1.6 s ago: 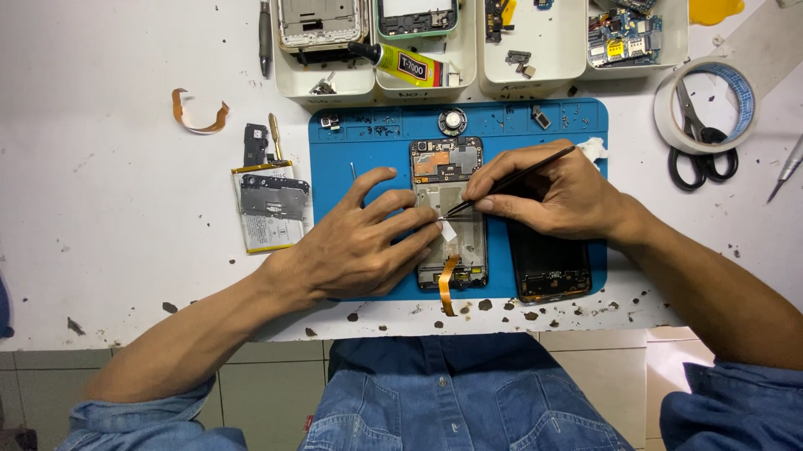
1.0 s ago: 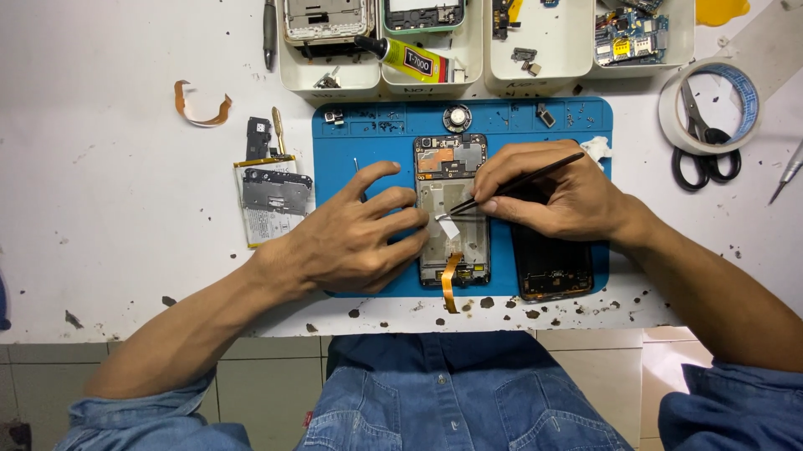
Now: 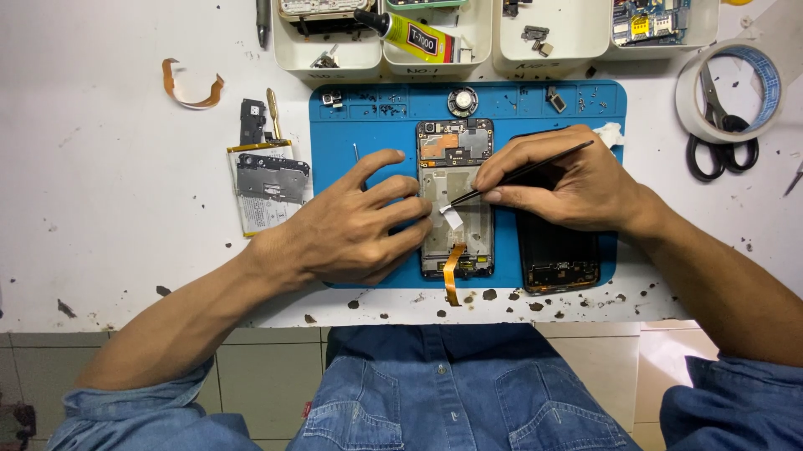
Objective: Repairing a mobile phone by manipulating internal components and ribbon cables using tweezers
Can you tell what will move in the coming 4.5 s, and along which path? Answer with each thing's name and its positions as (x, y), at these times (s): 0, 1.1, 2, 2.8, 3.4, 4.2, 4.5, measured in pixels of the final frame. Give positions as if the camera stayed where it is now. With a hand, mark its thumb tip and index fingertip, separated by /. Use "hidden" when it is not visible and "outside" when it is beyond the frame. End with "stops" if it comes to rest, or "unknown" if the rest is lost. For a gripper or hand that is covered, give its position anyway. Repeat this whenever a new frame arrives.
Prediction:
left hand: (428, 231)/(425, 226) (427, 229)/(426, 225) (435, 247)/(447, 223) (434, 249)/(447, 225) (434, 246)/(443, 219) (432, 230)/(435, 209) (432, 229)/(431, 212)

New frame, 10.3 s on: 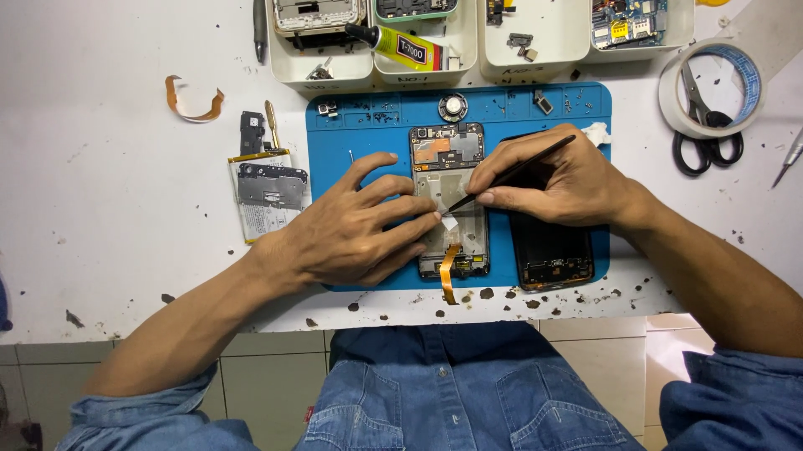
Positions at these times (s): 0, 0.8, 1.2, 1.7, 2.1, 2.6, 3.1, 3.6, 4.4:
left hand: (432, 242)/(438, 218) (428, 239)/(428, 217) (428, 239)/(425, 217) (432, 299)/(430, 219) (435, 285)/(429, 218) (431, 283)/(423, 223) (430, 284)/(424, 222) (432, 283)/(424, 221) (431, 280)/(446, 225)

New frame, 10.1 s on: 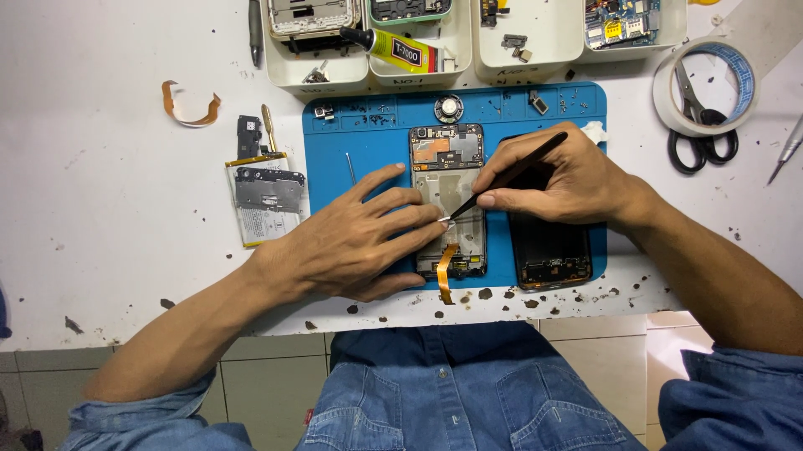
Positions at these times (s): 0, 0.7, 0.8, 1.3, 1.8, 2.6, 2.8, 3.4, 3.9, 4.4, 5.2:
small white tape backing strip: (447, 222) (448, 221) (447, 221) (447, 220) (448, 220) (448, 220) (448, 221) (448, 222) (448, 220) (447, 221) (417, 215)
left hand: (428, 281)/(440, 230) (429, 281)/(442, 227) (429, 281)/(441, 229) (430, 282)/(442, 227) (429, 281)/(443, 227) (431, 280)/(446, 228) (430, 279)/(446, 228) (429, 280)/(447, 228) (430, 278)/(447, 228) (429, 286)/(444, 228) (417, 222)/(408, 215)

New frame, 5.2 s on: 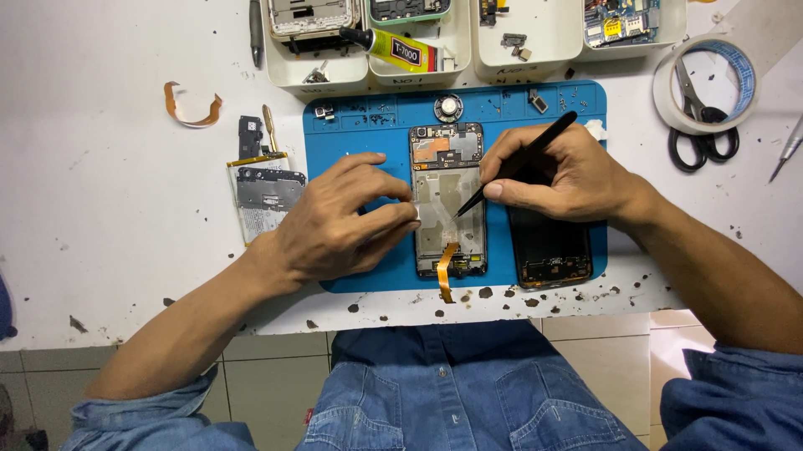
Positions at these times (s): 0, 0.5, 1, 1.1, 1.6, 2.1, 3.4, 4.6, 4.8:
black tweezers: (516, 164) (524, 160) (529, 170) (530, 168) (529, 166) (482, 173) outside (548, 233) (525, 220)
small white tape backing strip: (417, 214) (411, 211) (406, 209) (405, 208) (405, 208) (405, 208) (769, 29) hidden hidden
left hand: (417, 222)/(408, 214) (404, 201)/(415, 202) (403, 201)/(412, 197) (400, 196)/(414, 188) (393, 189)/(409, 183) (374, 172)/(395, 169) (379, 179)/(401, 172) (403, 242)/(423, 228) (413, 276)/(439, 252)
right hand: (487, 193)/(482, 180) (495, 170)/(488, 171) (500, 181)/(492, 179) (500, 182)/(490, 179) (493, 181)/(487, 171) (452, 176)/(441, 171) outside (517, 259)/(508, 249) (502, 242)/(492, 232)

